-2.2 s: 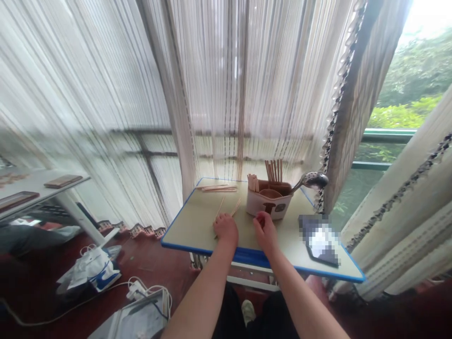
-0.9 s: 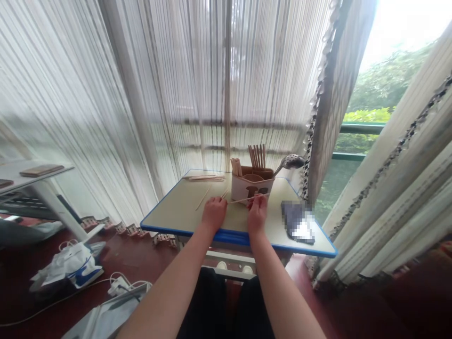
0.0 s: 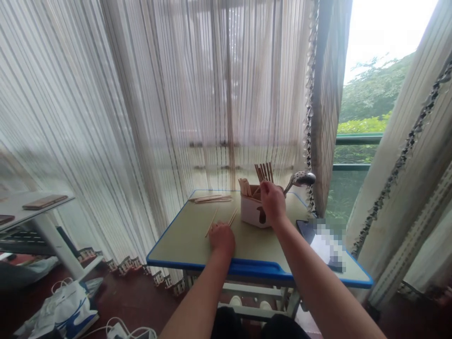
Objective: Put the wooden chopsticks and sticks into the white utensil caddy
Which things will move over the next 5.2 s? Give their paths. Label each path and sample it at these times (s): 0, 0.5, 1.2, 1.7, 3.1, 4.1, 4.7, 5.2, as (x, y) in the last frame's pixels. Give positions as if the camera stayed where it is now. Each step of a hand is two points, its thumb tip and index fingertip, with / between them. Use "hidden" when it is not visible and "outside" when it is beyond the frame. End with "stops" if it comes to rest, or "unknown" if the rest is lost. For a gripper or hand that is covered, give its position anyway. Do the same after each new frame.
thin wooden stick: (232, 220) (228, 219) (228, 207) (273, 180) hidden hidden hidden hidden
thin wooden stick: (230, 218) hidden hidden (228, 215) (223, 211) (257, 172) (256, 178) (245, 182)
left hand: (226, 226)/(226, 228) (223, 223)/(221, 225) (224, 216)/(225, 216) (223, 224)/(226, 223) (219, 216)/(220, 215) (228, 219)/(228, 217) (223, 226)/(220, 222) (221, 225)/(221, 223)
right hand: (263, 184)/(260, 186) (253, 190)/(251, 189) (234, 196)/(231, 200) (280, 180)/(274, 178) (251, 189)/(249, 186) (270, 162)/(268, 162) (267, 166)/(265, 166) (248, 179)/(243, 178)

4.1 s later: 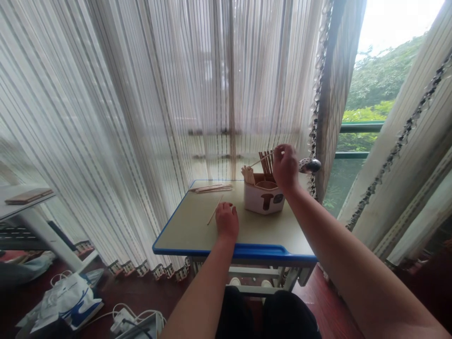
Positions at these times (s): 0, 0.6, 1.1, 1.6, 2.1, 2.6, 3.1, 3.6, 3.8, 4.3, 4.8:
thin wooden stick: (264, 159) (263, 165) (249, 171) hidden hidden hidden hidden hidden hidden hidden hidden
thin wooden stick: (214, 213) (214, 213) (223, 208) (231, 204) (239, 206) (244, 201) (240, 201) (245, 207) (251, 204) (297, 160) (259, 170)
left hand: (233, 207)/(232, 205) (227, 214)/(223, 211) (225, 213)/(225, 212) (222, 214)/(223, 214) (220, 214)/(221, 214) (220, 213)/(220, 212) (219, 215)/(220, 213) (223, 214)/(225, 212) (224, 213)/(225, 211) (228, 213)/(226, 210) (230, 211)/(227, 212)
right hand: (278, 148)/(276, 149) (274, 153)/(271, 153) (252, 168)/(246, 167) (253, 194)/(250, 190) (242, 205)/(240, 210) (241, 201)/(237, 201) (238, 203)/(235, 199) (240, 200)/(236, 202) (243, 199)/(237, 202) (280, 165)/(271, 166) (254, 166)/(254, 173)

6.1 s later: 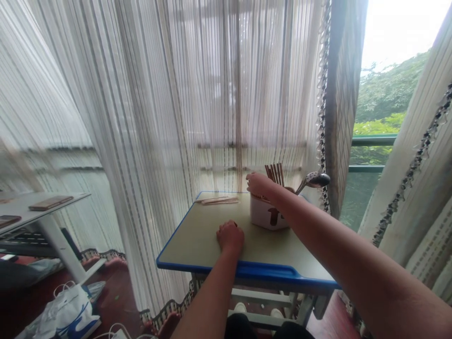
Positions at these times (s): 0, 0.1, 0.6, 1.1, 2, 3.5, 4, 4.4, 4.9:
left hand: (236, 227)/(235, 226) (236, 227)/(235, 227) (236, 227)/(234, 227) (214, 215)/(210, 213) (216, 200)/(211, 201) (214, 201)/(215, 201) (213, 201)/(211, 204) (210, 199)/(209, 202) (214, 203)/(214, 204)

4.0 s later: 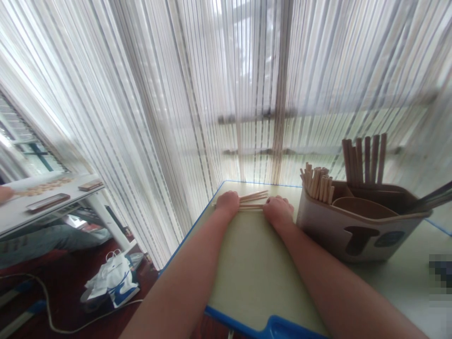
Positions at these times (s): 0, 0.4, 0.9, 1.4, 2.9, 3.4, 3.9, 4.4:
pair of pale wooden chopsticks: hidden hidden hidden (250, 196) (250, 200) (240, 187) (252, 184) (248, 188)
pale wooden chopstick: (250, 210) (250, 209) (247, 213) (247, 220) stops
left hand: (239, 197)/(236, 200) (235, 195)/(234, 198) (240, 201)/(240, 200) (241, 203)/(242, 202) (242, 208)/(240, 211) (227, 178)/(226, 177) (231, 179)/(230, 176) (238, 176)/(238, 177)
right hand: (270, 205)/(267, 205) (270, 205)/(266, 204) (263, 207)/(261, 208) (272, 207)/(268, 206) (266, 203)/(263, 201) (256, 199)/(258, 200) (259, 198)/(261, 197) (259, 198)/(256, 198)

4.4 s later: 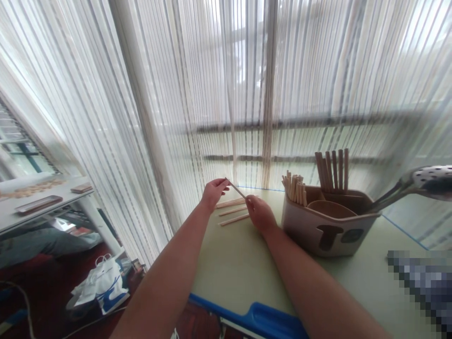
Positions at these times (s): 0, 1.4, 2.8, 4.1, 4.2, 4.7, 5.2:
pair of pale wooden chopsticks: (239, 191) (235, 185) (302, 255) (306, 276) (305, 277) (313, 276) (307, 273)
left hand: (229, 180)/(229, 181) (234, 183)/(236, 180) (310, 272)/(311, 270) (270, 251)/(249, 235) (270, 251)/(251, 236) (275, 254)/(259, 243) (268, 252)/(259, 241)
right hand: (248, 200)/(246, 200) (251, 197)/(246, 195) (355, 331)/(340, 326) outside outside (400, 327)/(392, 326) (393, 324)/(379, 311)

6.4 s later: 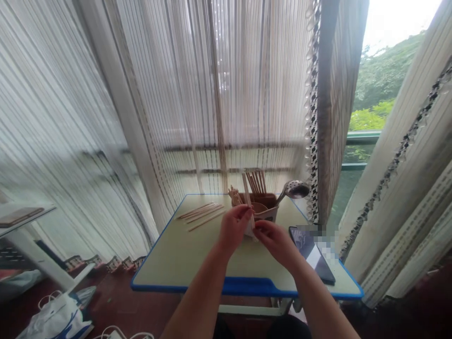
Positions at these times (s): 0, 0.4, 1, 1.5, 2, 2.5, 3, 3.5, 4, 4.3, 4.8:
pair of pale wooden chopsticks: (249, 200) (249, 177) (257, 180) (259, 182) (259, 184) (260, 187) (260, 192) (259, 200) (264, 198) (268, 198) (250, 204)
left hand: (252, 210)/(253, 207) (252, 180)/(253, 178) (260, 173)/(258, 173) (262, 174)/(260, 175) (261, 172)/(258, 172) (262, 176)/(261, 177) (262, 181)/(262, 182) (257, 198)/(260, 200) (262, 194)/(264, 194) (267, 196)/(268, 197) (204, 214)/(201, 210)
right hand: (255, 230)/(251, 228) (257, 204)/(257, 208) (269, 203)/(268, 206) (266, 200)/(267, 205) (267, 202)/(267, 206) (266, 203)/(267, 207) (268, 203)/(269, 207) (267, 198)/(269, 204) (269, 198)/(271, 203) (271, 199)/(272, 204) (267, 203)/(272, 206)

